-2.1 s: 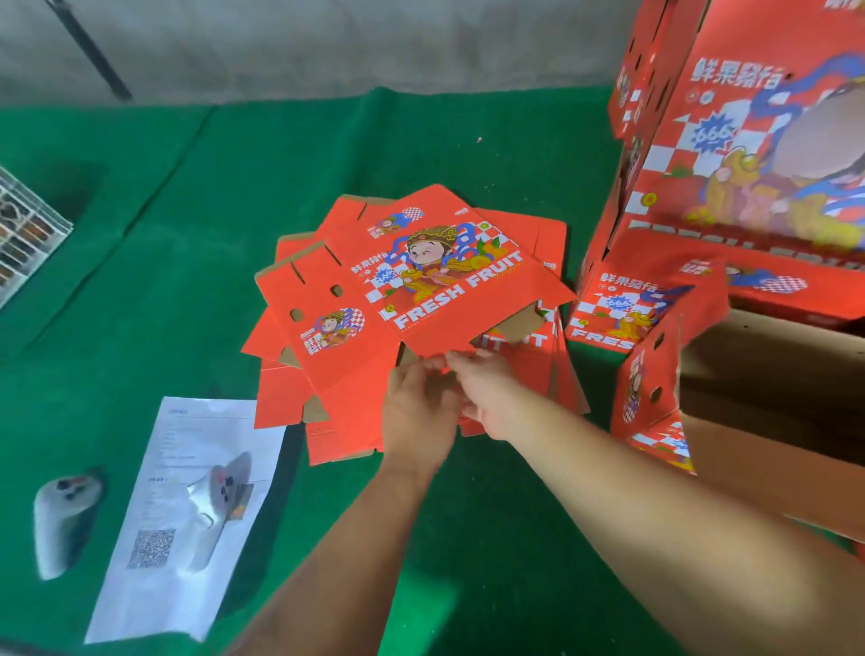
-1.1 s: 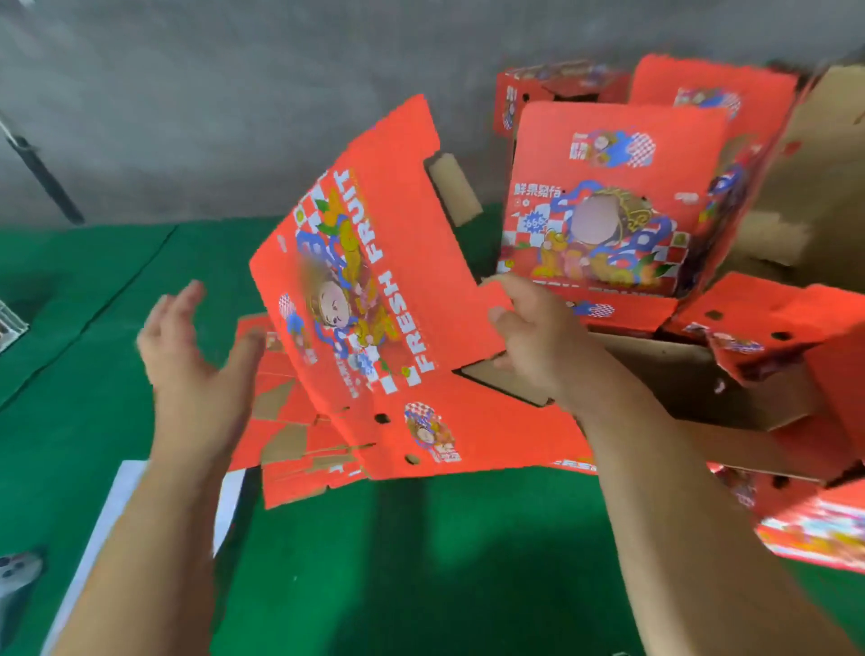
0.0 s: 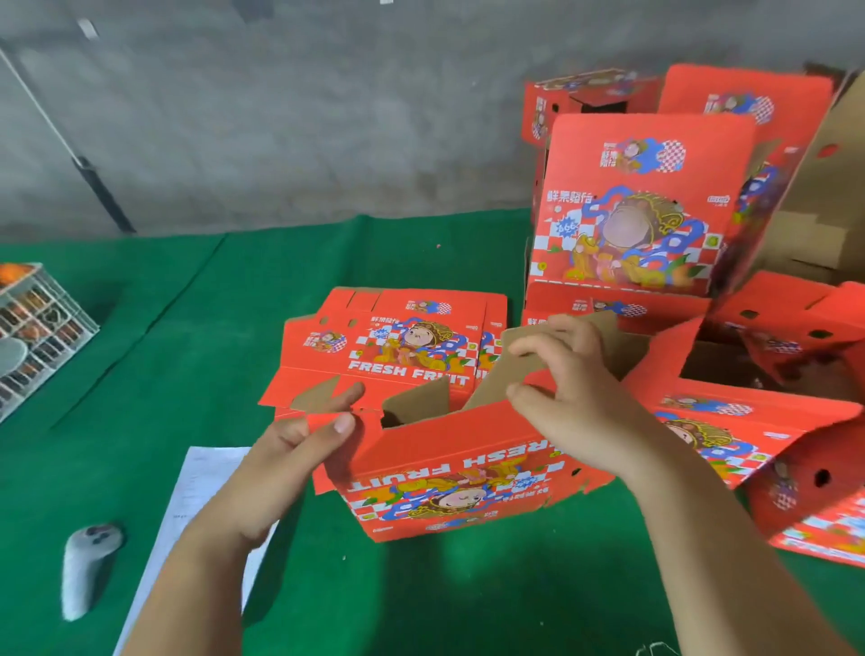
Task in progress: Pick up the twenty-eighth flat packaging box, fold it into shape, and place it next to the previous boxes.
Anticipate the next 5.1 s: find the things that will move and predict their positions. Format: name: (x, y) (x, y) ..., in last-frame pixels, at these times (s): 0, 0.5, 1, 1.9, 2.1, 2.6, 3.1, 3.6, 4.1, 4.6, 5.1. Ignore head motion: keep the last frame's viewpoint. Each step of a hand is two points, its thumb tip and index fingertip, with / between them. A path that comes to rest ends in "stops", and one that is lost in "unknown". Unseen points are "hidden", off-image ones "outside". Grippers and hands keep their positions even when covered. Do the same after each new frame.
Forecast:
red fresh fruit cardboard box: (473, 433) (413, 453) (391, 479) (402, 467) (406, 469) (414, 456) (418, 461) (411, 467) (412, 470) (433, 437) (523, 276)
left hand: (366, 422)/(376, 437) (271, 387)/(343, 431) (274, 456)/(293, 411) (288, 422)/(290, 388) (335, 448)/(353, 416) (386, 389)/(371, 331) (395, 400)/(371, 348) (359, 390)/(344, 357) (348, 399)/(323, 372) (290, 340)/(326, 345) (432, 386)/(422, 343)
right hand: (513, 389)/(502, 365) (510, 396)/(500, 345) (480, 429)/(510, 364) (467, 450)/(500, 405) (485, 462)/(525, 417) (490, 454)/(552, 390) (453, 377)/(494, 344) (460, 404)/(489, 363) (459, 402)/(501, 373) (560, 367)/(534, 385) (686, 419)/(688, 339)

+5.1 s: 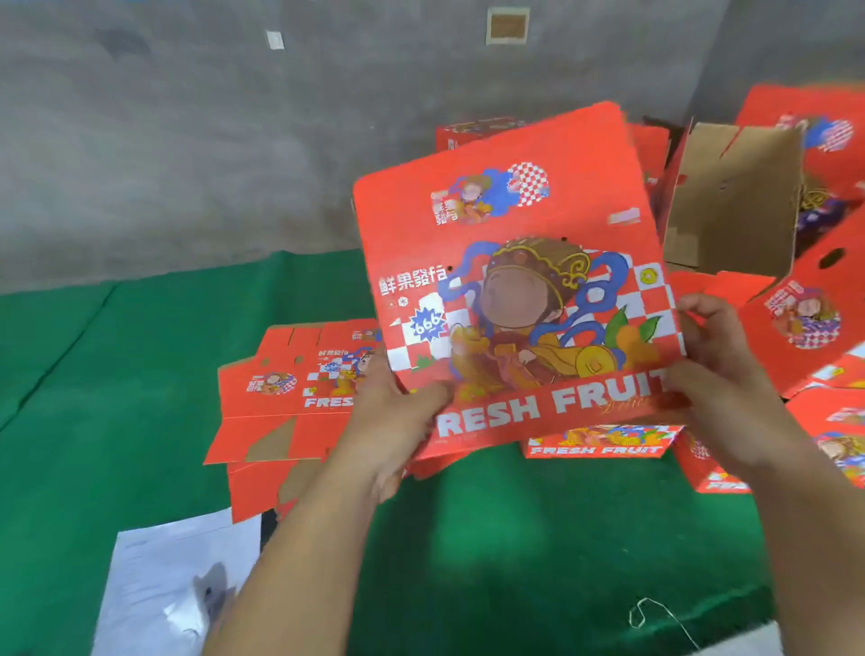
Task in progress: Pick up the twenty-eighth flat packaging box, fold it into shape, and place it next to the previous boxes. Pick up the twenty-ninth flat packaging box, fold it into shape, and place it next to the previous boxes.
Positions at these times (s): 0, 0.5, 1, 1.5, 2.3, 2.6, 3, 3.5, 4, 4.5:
red fresh fruit cardboard box: (514, 284) (719, 264) (656, 291) (659, 285) (664, 386) (679, 339) (647, 292) (609, 272) (648, 288) (655, 307)
left hand: (451, 392)/(433, 355) (586, 333)/(561, 291) (547, 361)/(527, 332) (529, 388)/(526, 371) (513, 439)/(510, 398) (601, 415)/(569, 312) (603, 312)/(572, 315) (564, 271)/(534, 265) (583, 331)/(577, 318) (595, 344)/(581, 352)
right hand: (664, 382)/(662, 316) (718, 343)/(752, 327) (670, 369)/(681, 373) (632, 396)/(694, 381) (537, 488)/(533, 472) (639, 431)/(687, 386) (689, 296)/(747, 262) (642, 272)/(703, 221) (608, 362)/(681, 294) (634, 401)/(720, 340)

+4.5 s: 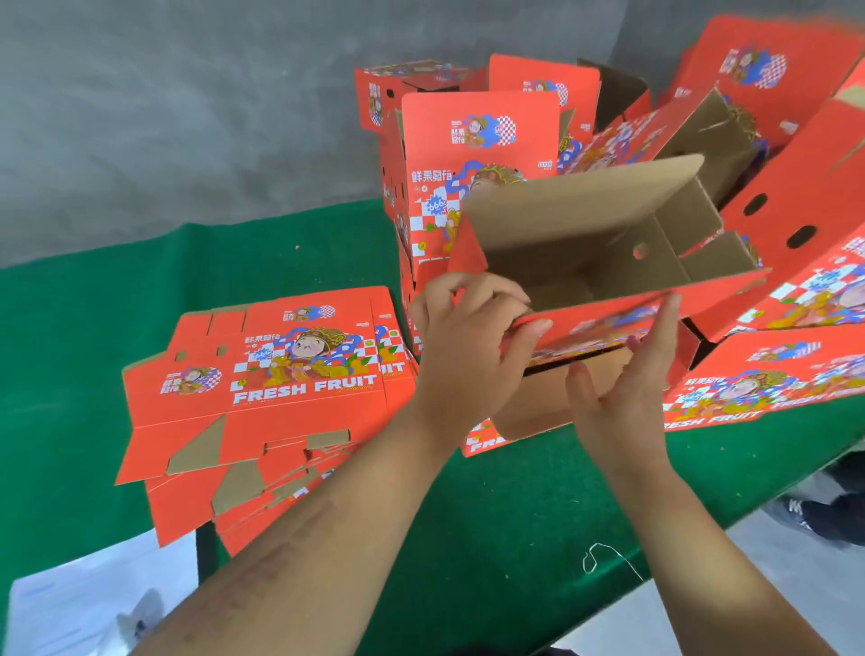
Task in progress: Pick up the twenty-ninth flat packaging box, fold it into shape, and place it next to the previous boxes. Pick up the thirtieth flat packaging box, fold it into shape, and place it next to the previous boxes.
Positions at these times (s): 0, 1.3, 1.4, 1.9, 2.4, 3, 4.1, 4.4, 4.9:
red fresh fruit cardboard box: (595, 264) (554, 245) (554, 256) stops
red fresh fruit cardboard box: (264, 379) (264, 379) (264, 379) (264, 379) (270, 363) (273, 367) (276, 366) (297, 356) (286, 325)
left hand: (540, 315)/(526, 323) (475, 329)/(485, 306) (459, 342)/(474, 324) (356, 444)/(352, 421) (285, 444)/(242, 421) (253, 430)/(249, 431) (249, 383)/(242, 364) (274, 391)/(286, 414) (252, 327)/(266, 353)
right hand: (580, 367)/(663, 299) (480, 373)/(492, 320) (461, 389)/(465, 334) (360, 452)/(354, 422) (353, 405)/(380, 388) (372, 375)/(383, 352) (322, 422)/(326, 361) (295, 494)/(269, 400) (333, 428)/(301, 397)

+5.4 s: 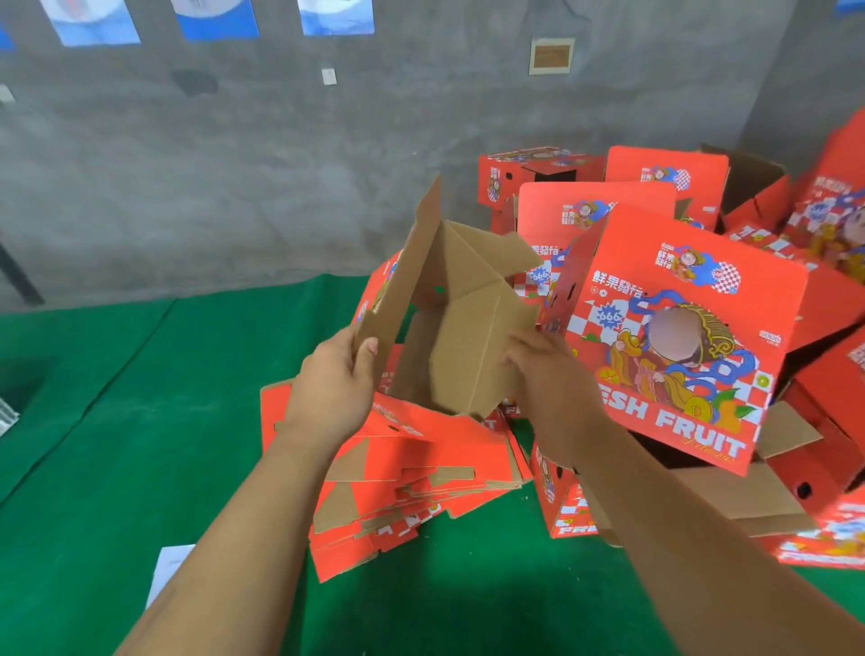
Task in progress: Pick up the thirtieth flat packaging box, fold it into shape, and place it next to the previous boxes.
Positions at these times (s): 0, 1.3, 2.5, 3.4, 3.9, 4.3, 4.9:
red fresh fruit cardboard box: (439, 331) (458, 412) (505, 548) outside outside outside outside
left hand: (370, 339)/(381, 332) (437, 425)/(420, 385) (361, 557)/(370, 514) outside/(382, 626) outside outside (337, 622)/(364, 598)
right hand: (525, 377)/(508, 362) (500, 490)/(489, 475) (588, 571)/(605, 550) (663, 614)/outside (666, 589)/(648, 618) (689, 627)/(653, 647) (644, 634)/(656, 655)

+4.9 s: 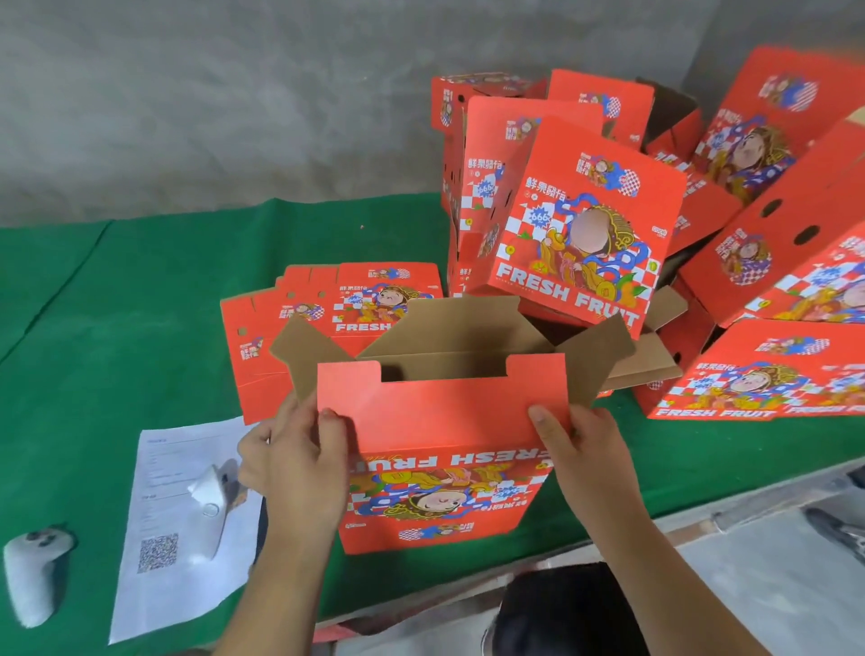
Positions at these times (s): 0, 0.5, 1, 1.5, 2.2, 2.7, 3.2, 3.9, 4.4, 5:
red fresh fruit cardboard box: (443, 426) (443, 428) (442, 441) (442, 437) (439, 445) (435, 460) (440, 440) (420, 330) (519, 390) (546, 410)
left hand: (320, 412)/(339, 406) (340, 398)/(266, 345) (329, 381)/(329, 349) (372, 354)/(386, 350) (363, 343)/(359, 321) (347, 352)/(331, 333) (310, 327)/(318, 350) (376, 378)/(324, 321) (461, 394)/(469, 350) (534, 391)/(500, 362)
right hand: (538, 410)/(548, 435) (532, 401)/(613, 345) (536, 402)/(540, 353) (527, 395)/(512, 375) (481, 338)/(505, 325) (461, 385)/(492, 309) (511, 330)/(514, 326) (561, 406)/(547, 352) (631, 449)/(645, 398) (583, 428)/(685, 397)

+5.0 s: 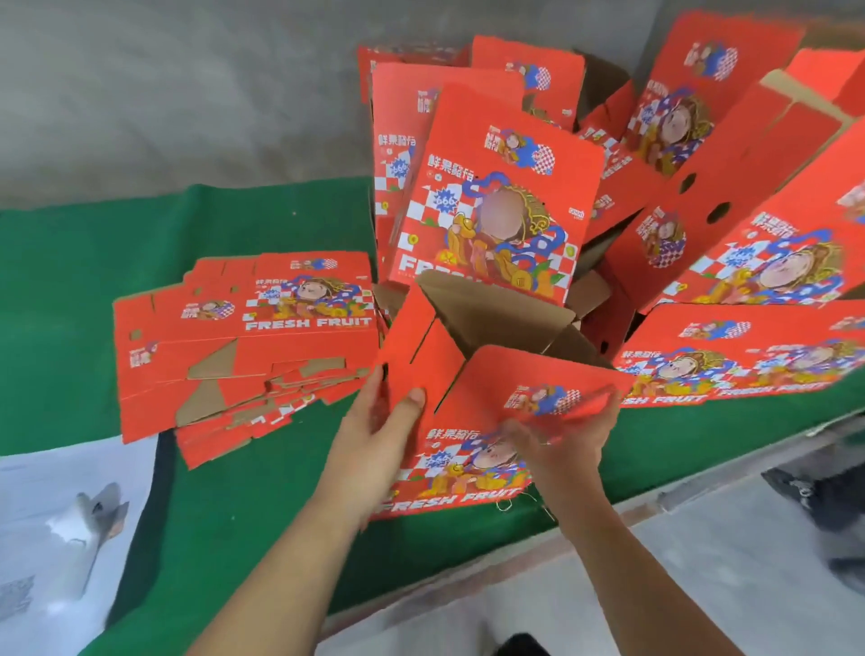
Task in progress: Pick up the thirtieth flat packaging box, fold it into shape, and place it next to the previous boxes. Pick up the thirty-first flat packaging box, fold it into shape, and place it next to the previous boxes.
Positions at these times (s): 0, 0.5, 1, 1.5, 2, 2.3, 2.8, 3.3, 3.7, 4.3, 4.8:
red fresh fruit cardboard box: (487, 399) (541, 390) (615, 390) (657, 355) (571, 380) stops
red fresh fruit cardboard box: (277, 318) (277, 318) (277, 318) (277, 318) (277, 318) (277, 318) (272, 303) (250, 285) (219, 296) (210, 281) (210, 303)
left hand: (421, 394)/(395, 361) (450, 374)/(447, 383) (512, 375)/(543, 399) (571, 348)/(573, 363) (458, 416)/(469, 416) (298, 404)/(304, 390) (210, 355)/(188, 348) (175, 317)/(181, 331) (190, 353)/(179, 362) (185, 376)/(168, 315) (263, 292)/(264, 264)
right hand: (493, 426)/(601, 384) (653, 357)/(645, 359) (688, 385)/(709, 353) (711, 365)/(725, 385) (469, 414)/(456, 412) (345, 376)/(343, 371) (365, 332)/(395, 320) (339, 303)/(353, 307) (307, 306)/(337, 281) (275, 262)/(293, 233) (264, 286)/(298, 216)

